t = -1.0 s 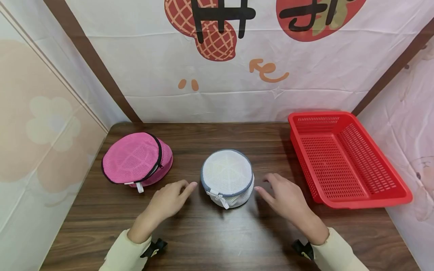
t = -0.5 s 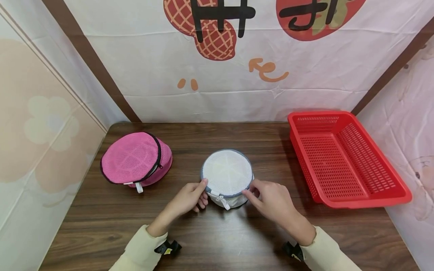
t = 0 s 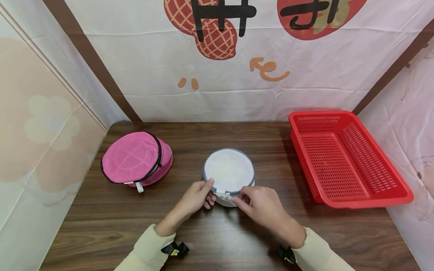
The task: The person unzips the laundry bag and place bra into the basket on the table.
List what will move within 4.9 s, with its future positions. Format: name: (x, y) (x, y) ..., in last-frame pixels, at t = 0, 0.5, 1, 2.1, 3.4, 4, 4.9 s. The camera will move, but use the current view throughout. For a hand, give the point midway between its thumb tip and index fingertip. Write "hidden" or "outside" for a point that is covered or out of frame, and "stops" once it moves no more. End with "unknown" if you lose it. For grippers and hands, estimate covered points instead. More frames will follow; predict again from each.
left hand: (206, 188) (213, 190) (215, 192) (217, 193) (218, 186) stops
right hand: (229, 201) (226, 200) (229, 197) (236, 199) (229, 199) (230, 197) (243, 195)

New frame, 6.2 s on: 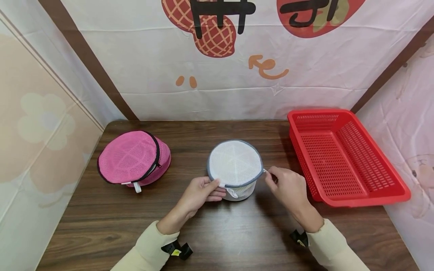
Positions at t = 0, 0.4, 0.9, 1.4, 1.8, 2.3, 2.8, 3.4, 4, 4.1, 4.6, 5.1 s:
left hand: (213, 184) (210, 180) (209, 188) (217, 188) (216, 186) (221, 187) (224, 188) stops
right hand: (261, 176) (261, 177) (261, 179) (260, 183) (257, 188) (250, 195) (242, 198) (240, 200) (240, 199) (240, 199) stops

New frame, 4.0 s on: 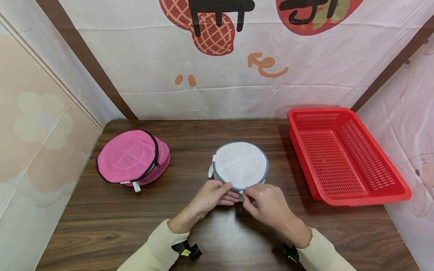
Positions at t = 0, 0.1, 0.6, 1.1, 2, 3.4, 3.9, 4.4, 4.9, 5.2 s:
right hand: (239, 199) (239, 198) (239, 197) (242, 197) (249, 195) (267, 181) (267, 173) (267, 165) (268, 166) (268, 169)

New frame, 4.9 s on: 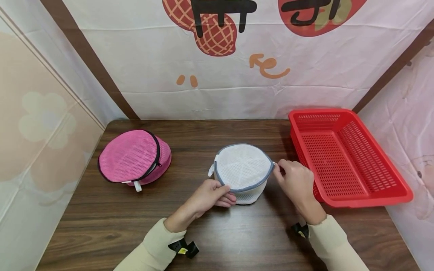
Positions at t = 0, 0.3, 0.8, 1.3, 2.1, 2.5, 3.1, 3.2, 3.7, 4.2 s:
left hand: (223, 192) (222, 189) (221, 185) (220, 184) (219, 183) (220, 188) (221, 186) (221, 188) (226, 193) (227, 196)
right hand: (270, 167) (269, 170) (269, 174) (269, 180) (266, 188) (262, 190) (256, 196) (255, 196) (251, 198) (247, 199)

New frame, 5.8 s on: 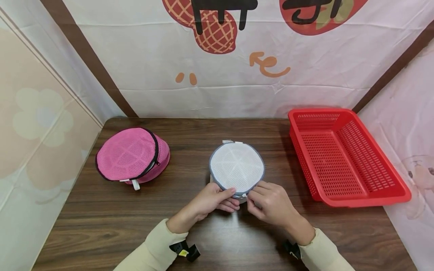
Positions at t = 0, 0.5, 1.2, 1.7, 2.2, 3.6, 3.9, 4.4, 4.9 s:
left hand: (228, 195) (227, 194) (227, 196) (226, 196) (224, 198) (221, 190) (217, 183) (213, 176) (212, 178)
right hand: (243, 200) (245, 199) (258, 191) (262, 182) (266, 173) (264, 175) (264, 179) (260, 185) (257, 189)

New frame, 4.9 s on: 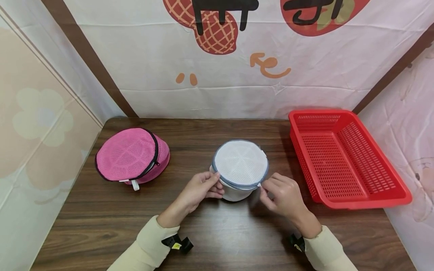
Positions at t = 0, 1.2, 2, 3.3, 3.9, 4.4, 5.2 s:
left hand: (212, 179) (228, 188) (228, 190) unknown
right hand: (257, 190) (241, 195) (238, 194) (252, 190) (261, 186) (263, 182) (262, 177)

